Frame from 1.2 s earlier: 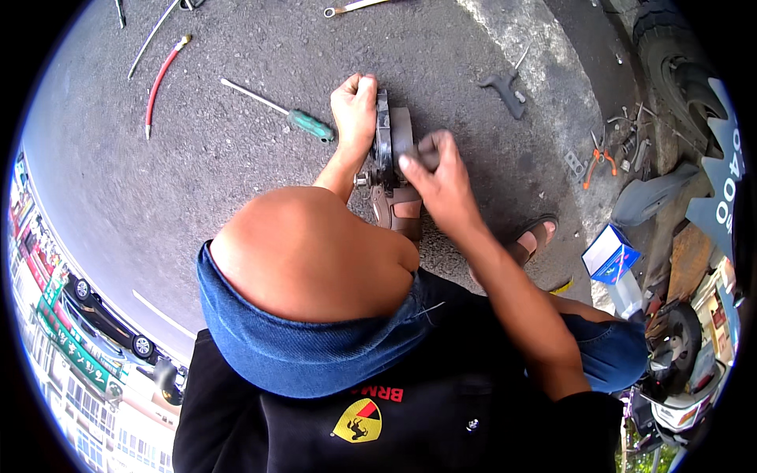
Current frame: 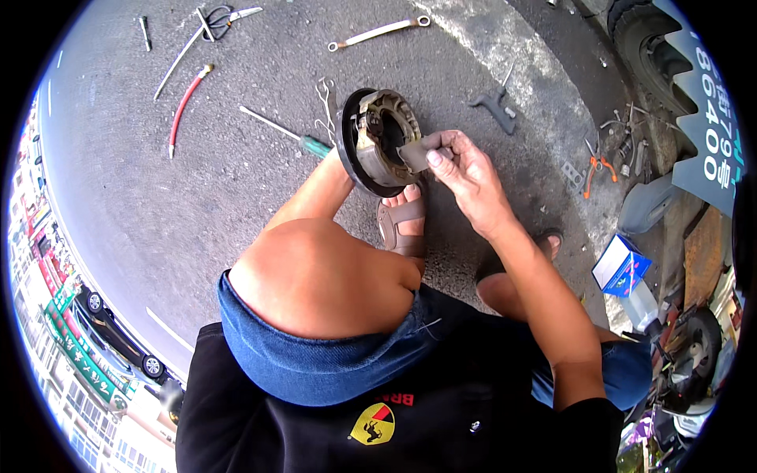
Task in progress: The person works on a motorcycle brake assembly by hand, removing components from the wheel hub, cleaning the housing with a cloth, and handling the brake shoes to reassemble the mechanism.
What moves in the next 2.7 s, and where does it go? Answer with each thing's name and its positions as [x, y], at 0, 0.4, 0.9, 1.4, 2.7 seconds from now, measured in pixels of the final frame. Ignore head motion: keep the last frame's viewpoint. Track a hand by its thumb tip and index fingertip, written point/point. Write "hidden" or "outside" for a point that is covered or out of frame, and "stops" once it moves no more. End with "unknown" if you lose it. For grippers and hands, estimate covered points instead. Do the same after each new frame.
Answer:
small gray piece of sandpaper: [416, 155] [410, 140] [417, 154] [424, 149] [422, 126]
left hand: [374, 100]/[397, 99] [391, 124]/[407, 133] [351, 128]/[344, 122] [376, 121]/[358, 103] [419, 156]/[367, 115]
right hand: [431, 153]/[426, 149] [406, 142]/[406, 138] [406, 158]/[410, 150] [408, 148]/[426, 133] [402, 126]/[418, 114]

